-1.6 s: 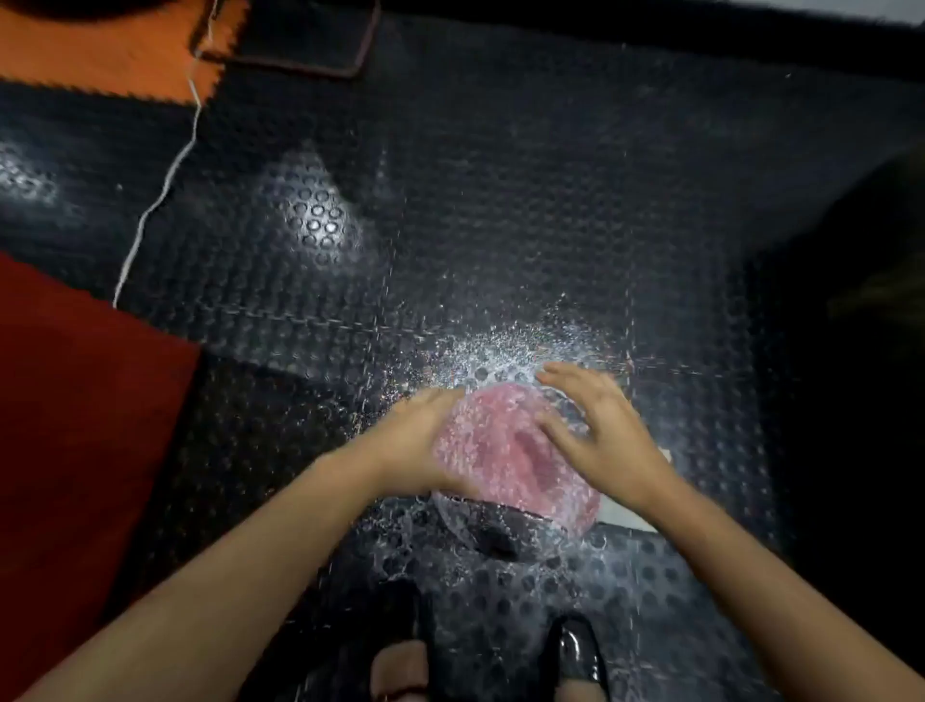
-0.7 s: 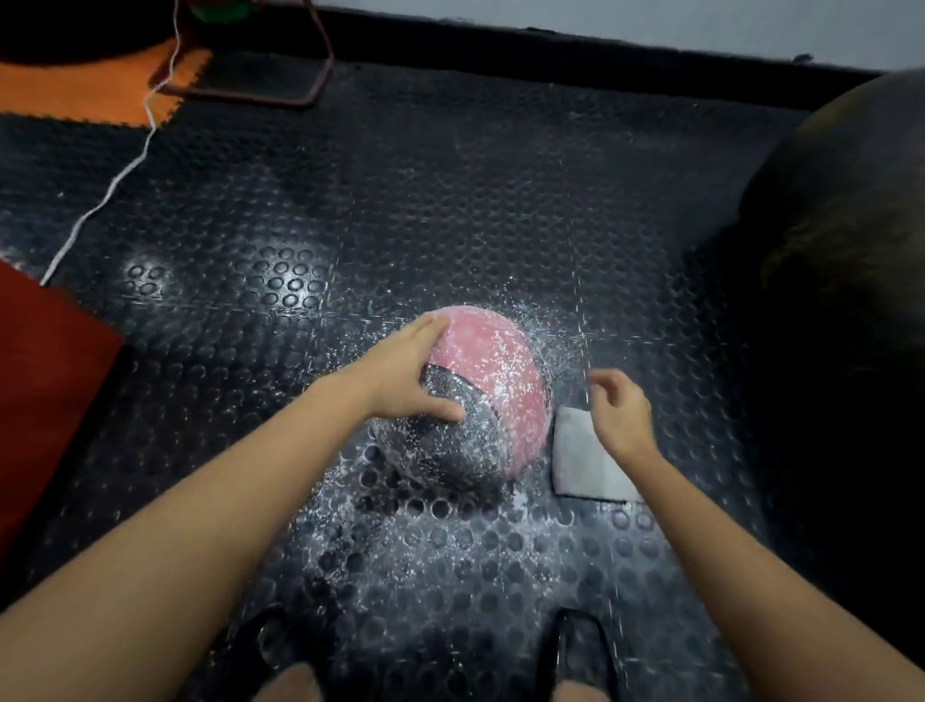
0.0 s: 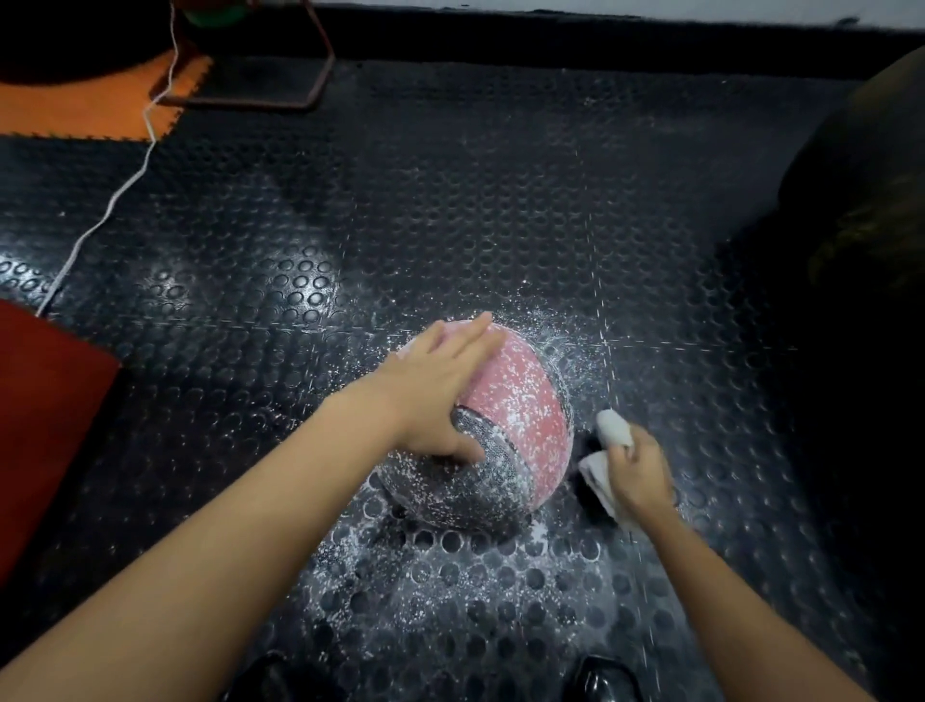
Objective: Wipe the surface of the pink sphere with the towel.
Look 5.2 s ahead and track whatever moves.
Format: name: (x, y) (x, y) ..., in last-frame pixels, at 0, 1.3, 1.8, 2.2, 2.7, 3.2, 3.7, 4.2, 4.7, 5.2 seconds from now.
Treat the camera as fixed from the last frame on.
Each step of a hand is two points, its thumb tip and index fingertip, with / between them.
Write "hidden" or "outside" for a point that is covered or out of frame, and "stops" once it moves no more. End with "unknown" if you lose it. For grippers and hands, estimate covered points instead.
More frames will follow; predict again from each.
pink and black medicine ball: (474, 426) (452, 419) (456, 421) (451, 423) (452, 423) (451, 419) (438, 414) (438, 416) (440, 420) (438, 426)
white towel: (607, 460) (505, 411) (501, 426) (502, 388) (480, 413) (516, 381) (469, 404) (486, 421) (500, 414) (502, 409)
left hand: (490, 457)/(504, 327) (482, 457)/(462, 321) (485, 456)/(462, 324) (472, 470)/(449, 329) (478, 463)/(450, 323) (473, 486)/(469, 328) (465, 470)/(429, 318) (457, 477)/(425, 322) (464, 454)/(438, 324) (456, 462)/(431, 323)
right hand: (618, 444)/(618, 429) (489, 375)/(476, 353) (492, 430)/(479, 411) (496, 341)/(476, 316) (475, 370)/(449, 343) (507, 329)/(483, 310) (472, 376)/(449, 351) (499, 384)/(478, 351) (518, 374)/(497, 338) (506, 353)/(481, 332)

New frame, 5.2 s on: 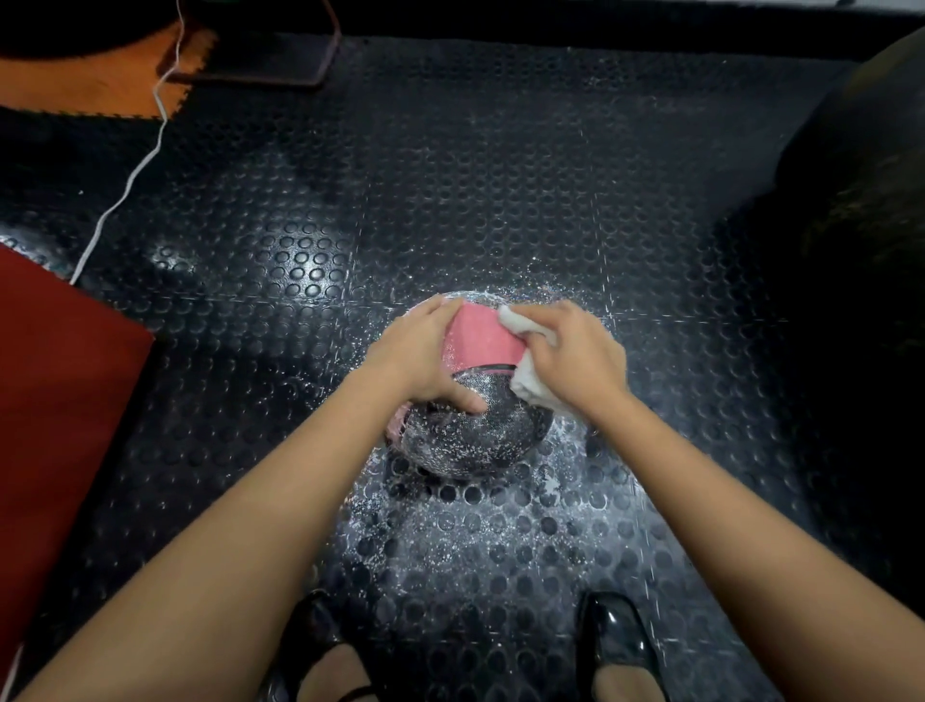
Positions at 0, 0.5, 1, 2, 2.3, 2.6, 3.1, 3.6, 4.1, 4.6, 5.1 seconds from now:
white towel: (532, 366) (549, 377) (556, 377) (524, 371) (544, 378) (548, 367) (558, 379) (520, 366) (521, 376) (528, 361) (546, 368)
left hand: (488, 415)/(460, 294) (491, 418)/(459, 294) (503, 410)/(490, 297) (493, 409)/(461, 291) (495, 410)/(463, 293) (491, 411)/(458, 293) (494, 413)/(461, 294) (494, 404)/(455, 289) (492, 405)/(453, 290) stops
right hand: (530, 319)/(507, 301) (542, 325)/(526, 309) (547, 329)/(533, 306) (529, 337)/(514, 309) (540, 329)/(525, 307) (537, 323)/(522, 304) (551, 332)/(534, 328) (527, 326)/(511, 301) (529, 340)/(512, 313) (522, 316)/(507, 296) (535, 326)/(523, 310)

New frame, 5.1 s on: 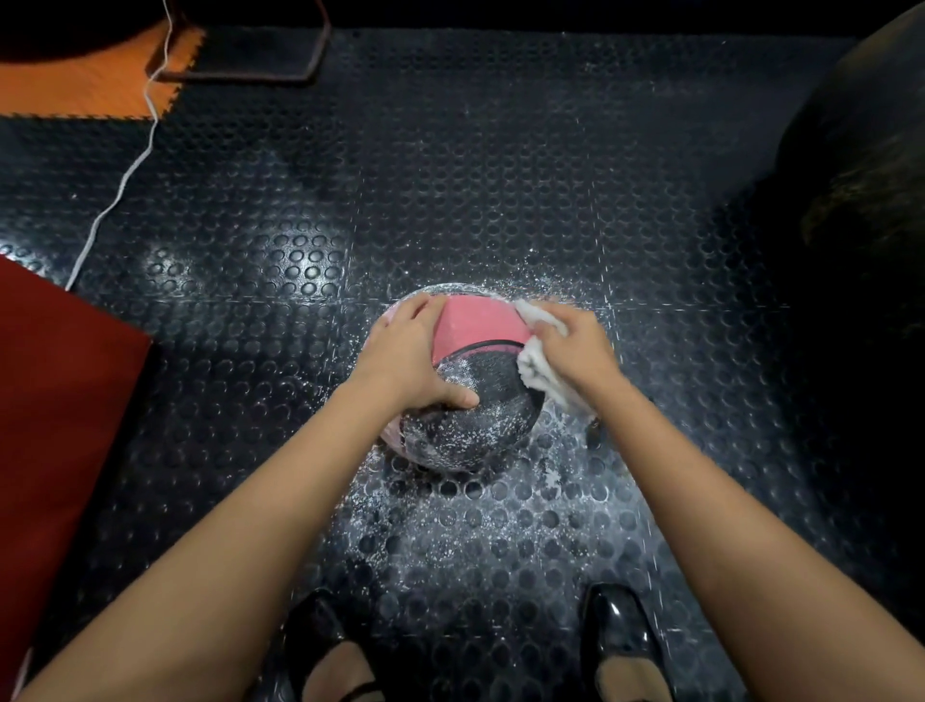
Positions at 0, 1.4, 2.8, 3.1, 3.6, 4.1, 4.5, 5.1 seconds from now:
white towel: (543, 362) (499, 350) (507, 367) (525, 380) (497, 373) (502, 354) (498, 366) (533, 392)
right hand: (531, 319)/(518, 304) (492, 304)/(468, 289) (508, 326)/(495, 299) (524, 336)/(517, 309) (499, 332)/(486, 302) (495, 309)/(478, 291) (501, 323)/(483, 298) (536, 352)/(531, 325)

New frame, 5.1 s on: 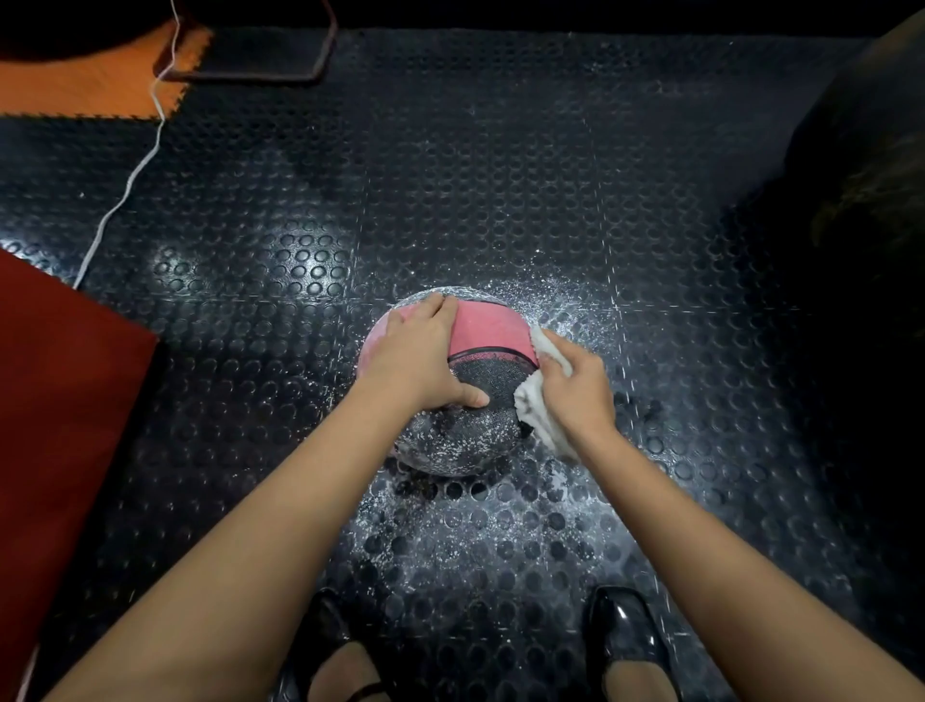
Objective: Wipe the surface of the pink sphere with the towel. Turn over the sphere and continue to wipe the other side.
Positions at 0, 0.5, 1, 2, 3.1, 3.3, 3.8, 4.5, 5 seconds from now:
pink and black medicine ball: (451, 381) (469, 380) (487, 365) (473, 369) (469, 378) (469, 381) (464, 374) (465, 369) (462, 367)
white towel: (541, 394) (573, 400) (562, 385) (537, 352) (514, 362) (547, 364) (515, 364) (520, 366) (541, 375)
left hand: (491, 401)/(449, 289) (399, 304)/(416, 342) (407, 305)/(435, 342) (501, 400)/(479, 276) (500, 425)/(470, 291) (506, 433)/(473, 298) (492, 431)/(468, 291) (496, 420)/(465, 285) (493, 413)/(458, 280)
right hand: (544, 353)/(539, 326) (570, 362)/(562, 345) unknown

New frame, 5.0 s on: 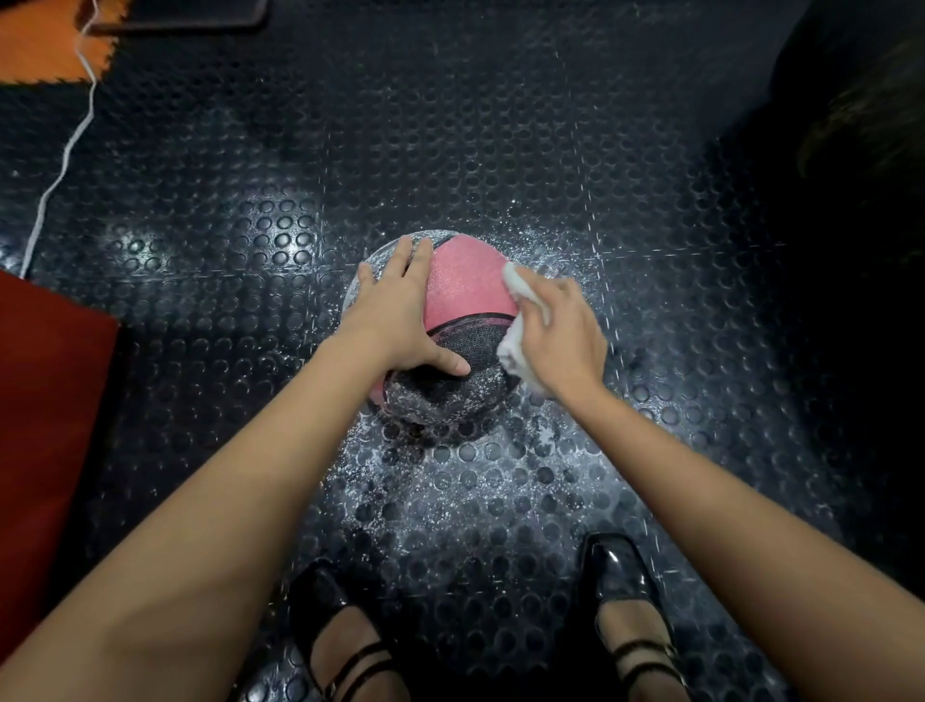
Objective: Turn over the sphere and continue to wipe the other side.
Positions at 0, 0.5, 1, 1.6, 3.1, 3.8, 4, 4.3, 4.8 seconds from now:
white towel: (519, 330) (523, 340) (526, 342) (514, 343) (506, 313) (516, 308) (488, 320) (495, 316) (537, 326)
left hand: (470, 372)/(424, 234) (473, 366)/(427, 230) (489, 330)/(437, 223) (453, 352)/(423, 238) (470, 347)/(429, 244) (472, 354)/(442, 244) (468, 354)/(438, 245) (474, 354)/(444, 243) (475, 359)/(467, 258)
right hand: (526, 295)/(516, 262) (536, 303)/(533, 270) (537, 309)/(537, 275) (526, 309)/(523, 278) (501, 271)/(490, 248) (506, 263)/(489, 244) (478, 279)/(456, 252) (489, 274)/(471, 248) (520, 290)/(507, 275)

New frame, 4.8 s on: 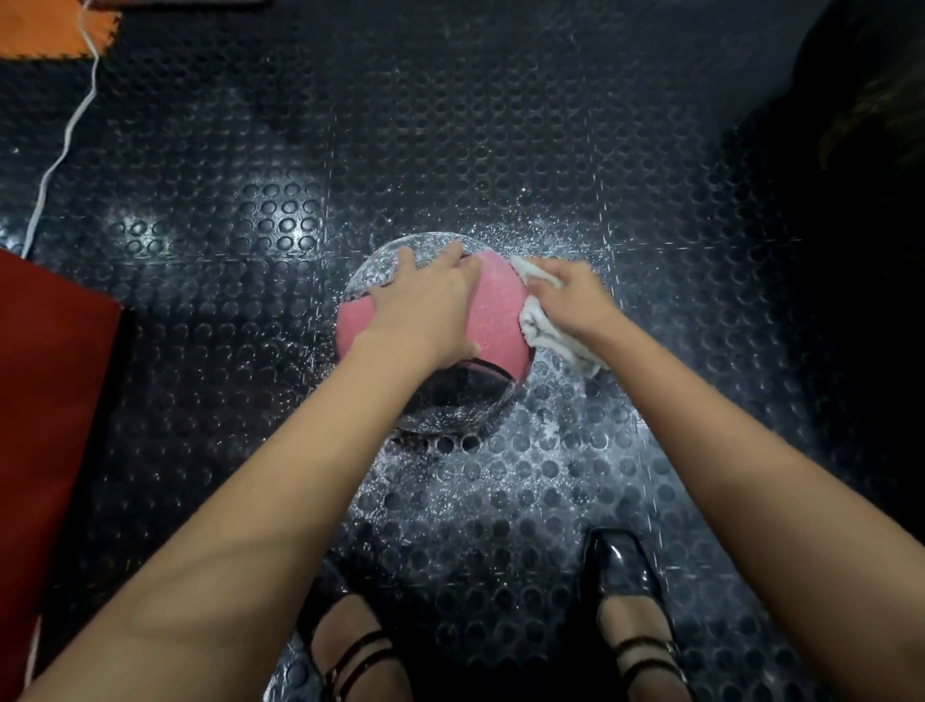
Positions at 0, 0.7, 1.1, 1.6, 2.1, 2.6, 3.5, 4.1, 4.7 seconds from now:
pink and black medicine ball: (434, 333) (428, 334) (427, 335) (427, 335) (429, 327) (424, 320) (424, 315) (430, 318) (421, 322)
white towel: (546, 318) (504, 309) (509, 308) (523, 325) (522, 317) (515, 320) (499, 339) (525, 371) (505, 347)
left hand: (483, 351)/(476, 247) (465, 361)/(453, 243) (465, 360)/(454, 244) (466, 353)/(454, 240) (461, 387)/(469, 253) (455, 366)/(443, 232) (464, 351)/(437, 221) (471, 356)/(446, 225) (485, 335)/(450, 239)
right hand: (530, 281)/(517, 265) (496, 259)/(475, 237) (499, 263)/(479, 238) (518, 283)/(506, 256) (514, 275)/(503, 246) (522, 273)/(513, 244) (510, 312)/(508, 268) (531, 331)/(530, 310) (514, 310)/(511, 280)

